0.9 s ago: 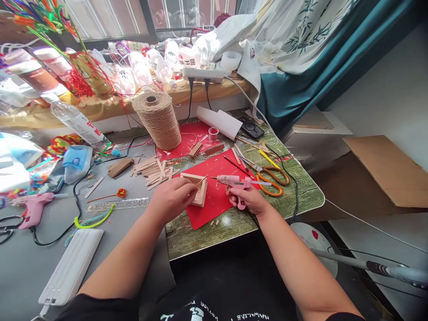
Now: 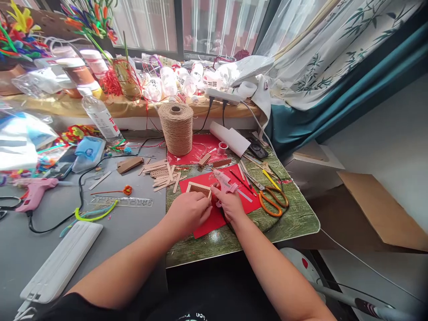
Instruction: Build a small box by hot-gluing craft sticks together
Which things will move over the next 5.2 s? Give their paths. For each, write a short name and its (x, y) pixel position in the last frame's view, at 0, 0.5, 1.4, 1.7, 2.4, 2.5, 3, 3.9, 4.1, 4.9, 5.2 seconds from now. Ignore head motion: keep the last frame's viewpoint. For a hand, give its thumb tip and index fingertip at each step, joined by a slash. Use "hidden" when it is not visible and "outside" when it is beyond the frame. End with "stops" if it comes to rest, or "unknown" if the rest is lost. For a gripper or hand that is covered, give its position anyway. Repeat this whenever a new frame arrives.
small craft-stick box: (199, 195) (201, 197) (201, 198) (202, 198) (203, 198) (202, 199) (203, 198) (201, 192) (210, 190) (207, 192) (205, 193)
pink hot glue gun: (225, 184) (226, 184) (228, 186) (229, 186) (230, 186) (230, 186) (230, 185) (236, 185) (240, 185) (234, 185) (231, 186)
left hand: (210, 207)/(208, 207) (206, 214)/(210, 209) (205, 213)/(206, 213) (205, 214)/(208, 212) (206, 215)/(215, 213) (205, 215)/(214, 212) (210, 216)/(218, 211) (206, 208)/(212, 190) (204, 199)/(209, 182) (205, 192)/(205, 186) (205, 190)/(204, 189)
right hand: (213, 187)/(215, 186) (214, 191)/(216, 188) (217, 192)/(220, 190) (216, 192)/(218, 188) (218, 192)/(219, 188) (217, 192)/(219, 188) (218, 193)/(220, 188) (225, 190)/(227, 187) (229, 189)/(232, 185) (221, 194)/(224, 190) (217, 196)/(220, 191)

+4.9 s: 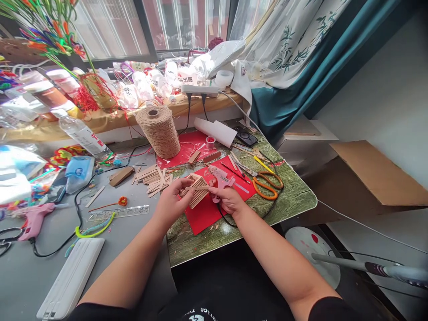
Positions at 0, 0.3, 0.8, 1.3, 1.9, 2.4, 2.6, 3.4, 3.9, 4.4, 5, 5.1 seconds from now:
small craft-stick box: (196, 190) (194, 191) (190, 190) (189, 189) (191, 188) (190, 190) (190, 190) (187, 190) (187, 190) (187, 190) (191, 189) (191, 189)
pink hot glue gun: (221, 177) (219, 179) (213, 184) (213, 185) (218, 181) (216, 182) (216, 181) (213, 188) (214, 189) (214, 188) (217, 182) (218, 181)
left hand: (193, 190)/(193, 184) (192, 188)/(192, 187) (194, 190)/(187, 197) (195, 192)/(195, 195) (196, 191)/(195, 193) (194, 191)/(194, 194) (194, 192)/(193, 195) (198, 200)/(196, 202) (197, 200)/(192, 205) (197, 200)/(192, 205) (197, 196)/(197, 196) (194, 191)/(195, 191)
right hand: (210, 189)/(213, 184) (206, 191)/(210, 186) (200, 199)/(205, 191) (199, 197)/(203, 188) (204, 191)/(208, 187) (204, 191)/(208, 188) (204, 192)/(208, 188) (201, 196)/(202, 190) (199, 197)/(203, 195) (200, 197)/(203, 194) (206, 189)/(207, 188) (206, 190)/(208, 189)

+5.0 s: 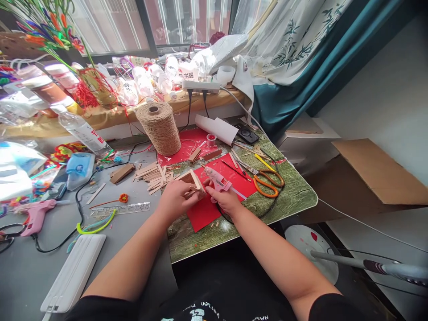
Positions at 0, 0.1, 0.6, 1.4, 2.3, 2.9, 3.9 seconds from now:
pink hot glue gun: (217, 179) (219, 179) (220, 179) (218, 179) (218, 178) (226, 174) (230, 185)
left hand: (197, 194)/(198, 193) (194, 188)/(196, 188) (195, 185)/(196, 187) (195, 188)/(193, 192) (195, 187)/(193, 191) (195, 193)/(194, 195) (198, 198)/(193, 203)
right hand: (206, 187)/(207, 186) (207, 187)/(209, 186) (207, 190)/(208, 181) (207, 192)/(208, 182) (206, 190)/(207, 180) (218, 180)/(222, 179) (203, 199)/(197, 197)

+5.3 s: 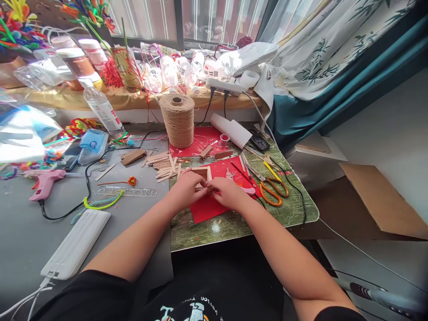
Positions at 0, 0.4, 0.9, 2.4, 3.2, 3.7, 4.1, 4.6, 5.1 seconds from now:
wooden craft stick: hidden hidden hidden (178, 173) (201, 185) stops
left hand: (208, 189)/(205, 188) (208, 188)/(204, 188) (208, 192)/(204, 188) (179, 172)/(174, 176) (204, 186)/(204, 186) (207, 187)/(207, 188) (206, 187)/(205, 188) (205, 187)/(206, 186) (206, 190)/(204, 191)

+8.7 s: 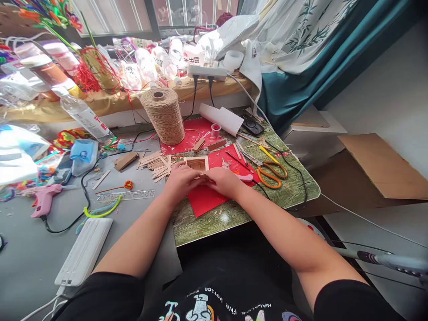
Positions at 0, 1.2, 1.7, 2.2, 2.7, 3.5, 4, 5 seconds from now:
left hand: (204, 178)/(201, 178) (204, 179)/(201, 180) (201, 181)/(200, 179) (201, 179)/(200, 179) (202, 180)/(199, 181) (202, 180)/(199, 181) (202, 179)/(199, 181) (169, 162)/(169, 164)

